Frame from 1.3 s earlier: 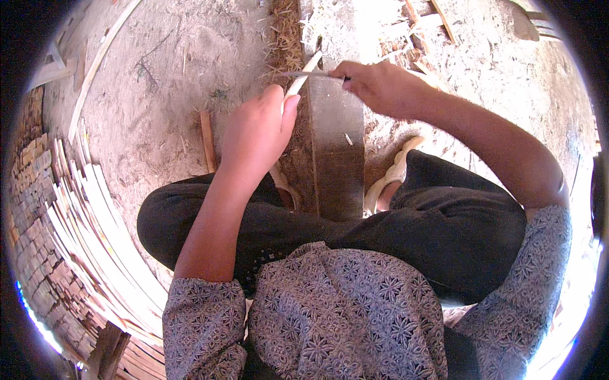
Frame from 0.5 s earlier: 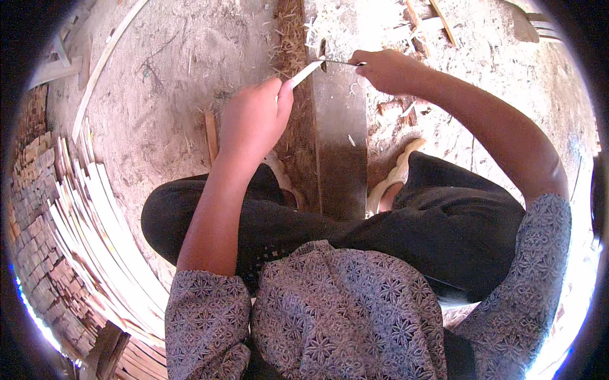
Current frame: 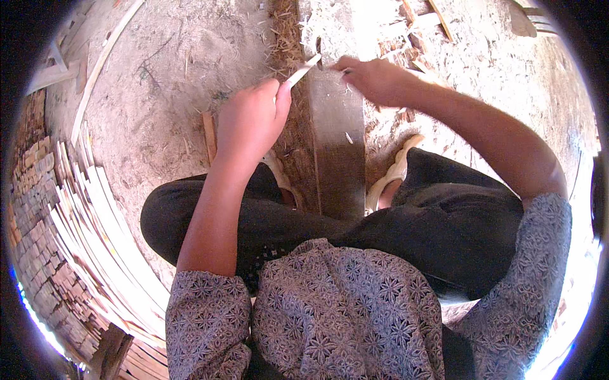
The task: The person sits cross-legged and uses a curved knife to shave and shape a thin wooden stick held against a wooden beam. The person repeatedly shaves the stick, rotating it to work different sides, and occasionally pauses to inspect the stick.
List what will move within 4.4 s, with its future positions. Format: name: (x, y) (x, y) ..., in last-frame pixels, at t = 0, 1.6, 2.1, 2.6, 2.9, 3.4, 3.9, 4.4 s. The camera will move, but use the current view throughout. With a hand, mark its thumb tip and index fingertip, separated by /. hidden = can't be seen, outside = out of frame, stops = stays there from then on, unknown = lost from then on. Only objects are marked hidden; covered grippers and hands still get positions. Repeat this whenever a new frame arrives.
thin pale wooden stick: (296, 77) (301, 61) (294, 57) (299, 54) stops
curved knife: (333, 69) (322, 63) (310, 56) (345, 46) (353, 48) (307, 62) (351, 49) (322, 48)
left hand: (286, 86)/(271, 101) (291, 68)/(277, 84) (279, 57)/(271, 80) (284, 52)/(275, 74) (284, 53)/(276, 75) (278, 58)/(271, 78) (287, 56)/(279, 74) (286, 60)/(277, 78)
right hand: (351, 75)/(343, 67) (343, 73)/(330, 64) (336, 69)/(326, 58) (354, 54)/(347, 46) (367, 64)/(359, 55) (326, 75)/(317, 61) (357, 63)/(352, 54) (344, 62)/(334, 51)

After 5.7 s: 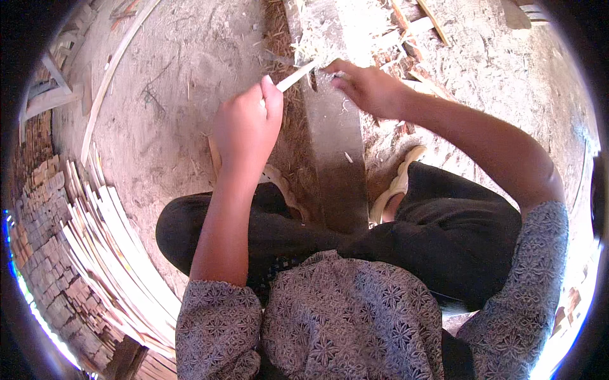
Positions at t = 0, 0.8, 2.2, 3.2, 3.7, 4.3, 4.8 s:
thin pale wooden stick: (289, 81) (273, 92) (286, 89) (299, 81) (291, 83) (303, 83) (301, 83)
curved knife: (319, 70) (324, 76) (330, 75) (350, 70) (318, 75) (338, 70) (357, 77)
left hand: (269, 83)/(268, 103) (270, 102)/(248, 96) (283, 103)/(265, 98) (293, 96)/(276, 89) (288, 99)/(270, 94) (298, 100)/(283, 93) (296, 100)/(281, 89)
right hand: (335, 83)/(329, 73) (345, 89)/(339, 80) (348, 88)/(342, 73) (363, 82)/(360, 69) (343, 97)/(336, 81) (354, 83)/(353, 71) (368, 88)/(365, 76)

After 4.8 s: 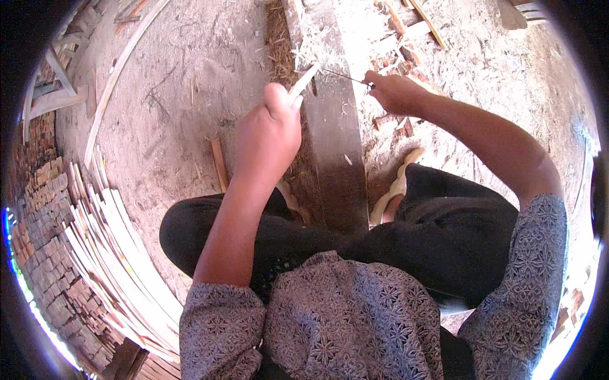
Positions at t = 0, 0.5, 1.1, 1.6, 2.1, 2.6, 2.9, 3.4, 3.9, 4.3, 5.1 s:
thin pale wooden stick: (300, 85) (301, 85) (295, 86) (300, 87) (303, 85) (290, 87) (292, 83) (300, 86) (292, 88) (282, 80) (270, 70)
curved knife: (354, 80) (354, 72) (354, 78) (352, 80) (344, 71) (325, 78) (343, 68) (331, 75) (314, 81) (346, 77) (329, 65)
left hand: (295, 101)/(281, 91) (298, 103)/(281, 95) (292, 101)/(274, 98) (300, 99)/(284, 91) (300, 100)/(285, 93) (291, 97)/(276, 92) (290, 94)/(275, 89) (296, 103)/(284, 96) (289, 99)/(276, 93) (280, 92)/(267, 86) (264, 76)/(252, 72)
right hand: (365, 91)/(363, 79) (363, 79)/(361, 71) (370, 87)/(367, 80) (369, 91)/(366, 82) (361, 84)/(359, 73) (347, 95)/(344, 85) (358, 78)/(356, 69) (355, 90)/(352, 78) (338, 95)/(331, 81) (362, 87)/(359, 78) (343, 74)/(345, 67)

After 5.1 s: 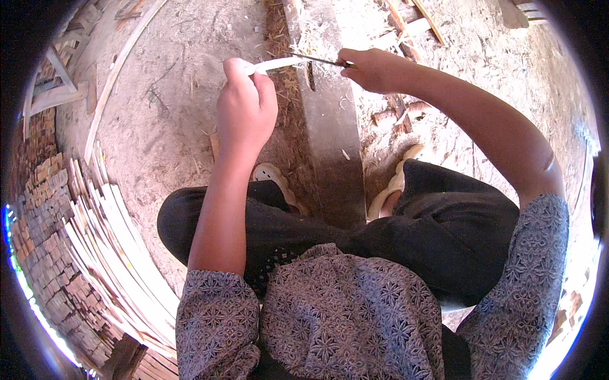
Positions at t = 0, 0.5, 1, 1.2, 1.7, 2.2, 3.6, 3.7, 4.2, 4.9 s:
thin pale wooden stick: (267, 66) (297, 65) (299, 72) (294, 73) (297, 75) (296, 78) (292, 76) (287, 77) (294, 80) (287, 77)
curved knife: (327, 62) (320, 71) (328, 76) (342, 78) (335, 77) (325, 73) (332, 66) (310, 72) (335, 75) (348, 57)
left hand: (261, 72)/(250, 68) (294, 69)/(281, 59) (293, 79)/(282, 69) (286, 81)/(277, 71) (288, 85)/(282, 72) (295, 85)/(285, 78) (288, 85)/(276, 77) (286, 83)/(275, 77) (291, 88)/(281, 81) (281, 87)/(269, 83)
right hand: (342, 70)/(343, 63) (347, 90)/(339, 74) (348, 91)/(340, 80) (361, 90)/(357, 82) (353, 93)/(347, 79) (345, 89)/(338, 76) (348, 80)/(343, 68) (332, 87)/(326, 75) (351, 86)/(348, 76) (362, 70)/(359, 58)

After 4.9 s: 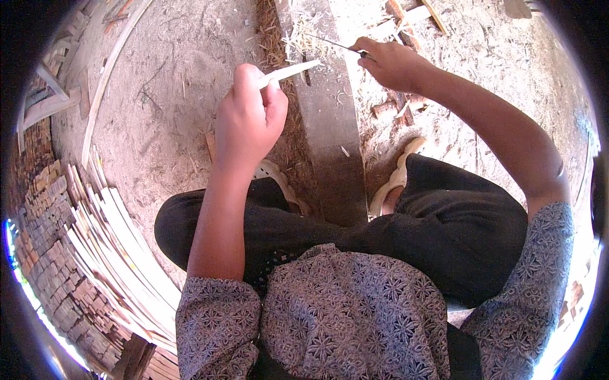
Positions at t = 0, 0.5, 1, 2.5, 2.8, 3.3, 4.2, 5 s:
thin pale wooden stick: (280, 74) (280, 74) (275, 68) (231, 52) (282, 85) (313, 100) (327, 93) (293, 67)
curved knife: (346, 47) (332, 67) (363, 55) outside (291, 65) (323, 35) (360, 73) (350, 63)
left hand: (274, 85)/(261, 81) (275, 84)/(261, 80) (257, 77)/(243, 76) (191, 78)/(209, 55) (315, 111)/(303, 76) (334, 121)/(325, 90) (341, 123)/(346, 119) (275, 85)/(267, 77)
right hand: (361, 61)/(357, 48) (352, 78)/(350, 67) (369, 65)/(367, 56) (359, 52)/(360, 10) (306, 119)/(313, 80) (334, 58)/(345, 53) (378, 85)/(373, 77) (365, 72)/(358, 63)

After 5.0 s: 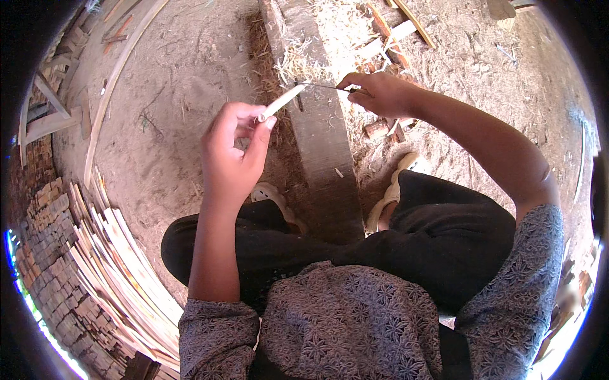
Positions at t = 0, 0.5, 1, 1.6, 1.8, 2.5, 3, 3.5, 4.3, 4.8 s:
thin pale wooden stick: (282, 101) (282, 105) (283, 100) (296, 102) (290, 108) (294, 102) (279, 100) (293, 101) (278, 100) (275, 98)
curved knife: (337, 88) (295, 100) (331, 88) (349, 94) (305, 108) (340, 90) (308, 94) (351, 91) (378, 92) (336, 90)
left hand: (266, 119)/(259, 112) (264, 122)/(259, 119) (264, 115)/(257, 114) (285, 127)/(281, 121) (282, 129)/(280, 123) (282, 126)/(279, 119) (264, 116)/(258, 111) (279, 118)/(275, 115) (256, 113)/(251, 109) (260, 110)/(254, 108)
right hand: (351, 96)/(344, 87) (328, 119)/(312, 104) (344, 105)/(333, 92) (359, 105)/(354, 94) (335, 121)/(326, 107) (349, 103)/(345, 94) (326, 110)/(320, 98) (359, 105)/(355, 94) (376, 96)/(373, 87) (348, 100)/(344, 89)

